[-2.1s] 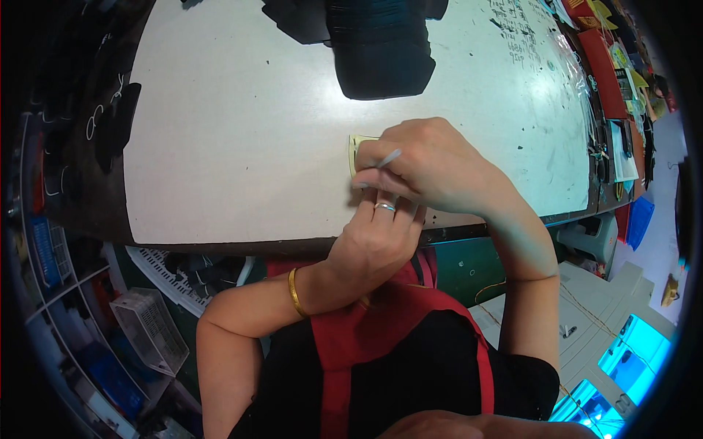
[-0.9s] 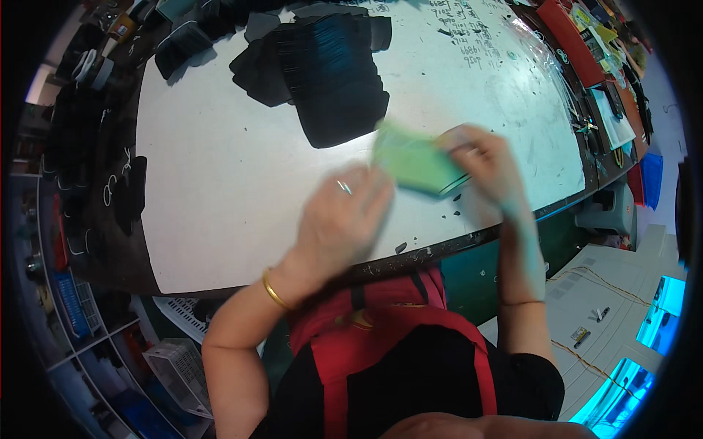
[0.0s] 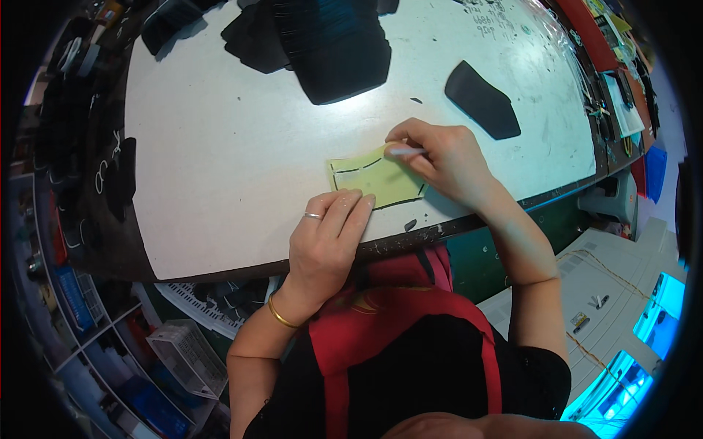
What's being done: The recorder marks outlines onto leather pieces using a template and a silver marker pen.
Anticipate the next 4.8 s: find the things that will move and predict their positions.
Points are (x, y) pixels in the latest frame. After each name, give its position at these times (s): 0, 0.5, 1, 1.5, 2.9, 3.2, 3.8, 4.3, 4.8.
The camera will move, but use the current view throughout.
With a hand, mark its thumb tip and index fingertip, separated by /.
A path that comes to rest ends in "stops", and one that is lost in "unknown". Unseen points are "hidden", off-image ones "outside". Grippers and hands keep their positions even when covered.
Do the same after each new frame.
yellow-green paper template: (377, 179) (381, 176) (364, 185) (380, 176) (376, 174) (379, 172) (364, 183) (356, 188) (378, 175)
silver marker pen: (406, 151) (472, 129) (373, 156) (473, 182) (417, 137) (443, 129) (372, 140) (380, 155) (459, 195)
black leather piece: (390, 204) hidden hidden hidden (486, 92) stops
left hand: (352, 220)/(367, 198) (374, 226)/(394, 194) (391, 223)/(402, 196) (388, 217)/(397, 196) (356, 224)/(374, 194) (363, 224)/(388, 190) (395, 222)/(401, 192) (389, 223)/(396, 199) (387, 216)/(397, 192)
right hand: (393, 154)/(395, 137) (434, 121)/(435, 108) (345, 169)/(362, 158) (428, 170)/(435, 170) (407, 147)/(406, 130) (425, 142)/(427, 122) (333, 155)/(352, 139) (351, 169)/(370, 164) (416, 186)/(437, 195)

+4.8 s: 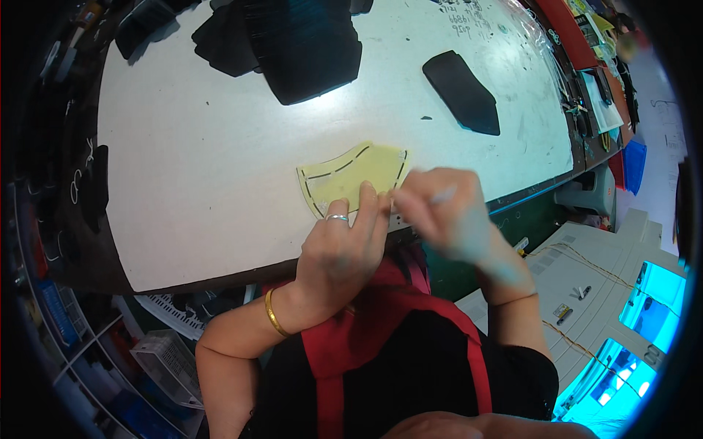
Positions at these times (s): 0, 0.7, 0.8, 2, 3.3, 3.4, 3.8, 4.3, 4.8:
yellow-green paper template: (351, 179) (429, 115) (407, 143) (327, 187) (466, 87) (468, 78) (365, 175) (362, 176) (319, 177)
silver marker pen: (435, 199) (493, 124) (471, 139) (363, 177) (514, 96) (517, 93) (400, 149) (421, 142) (339, 175)
black leather piece: hidden (364, 169) (359, 183) hidden (459, 110) (465, 87) stops
black leather piece: hidden hidden hidden hidden (314, 67) (339, 103) (314, 174) hidden hidden
left hand: (362, 221)/(371, 196) (331, 197)/(342, 177) (331, 210)/(343, 194) (371, 237)/(375, 206) (321, 133)/(326, 105) (326, 164)/(334, 139) (334, 222)/(343, 205) (341, 225)/(368, 193) (373, 232)/(384, 203)
right hand: (391, 190)/(412, 198) (469, 111)/(465, 104) (447, 123)/(443, 115) (333, 192)/(351, 179) (496, 88)/(492, 86) (503, 89)/(498, 87) (379, 149)/(382, 139) (403, 157)/(406, 133) (323, 188)/(334, 176)

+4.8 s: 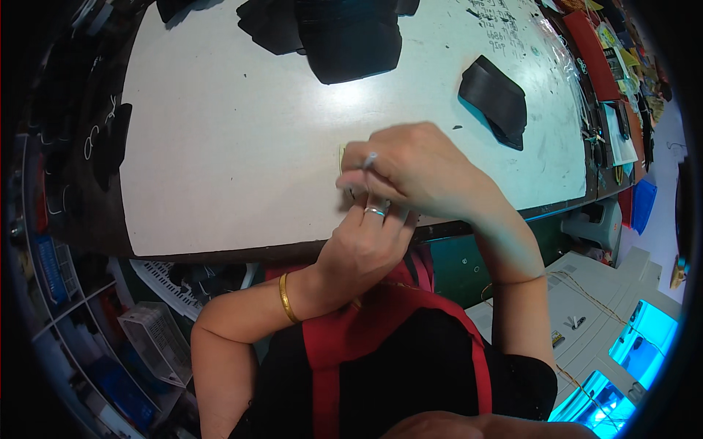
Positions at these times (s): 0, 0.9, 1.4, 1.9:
yellow-green paper template: (345, 165) (389, 169) (387, 168) (449, 127)
silver marker pen: (368, 164) (491, 155) (413, 143) (505, 146)
left hand: (390, 227)/(405, 200) (387, 213)/(405, 189) (381, 213)/(398, 193) (358, 199)/(374, 182)
right hand: (350, 174)/(362, 165) (461, 141)/(470, 150) (425, 134)/(427, 135) (488, 122)/(485, 118)

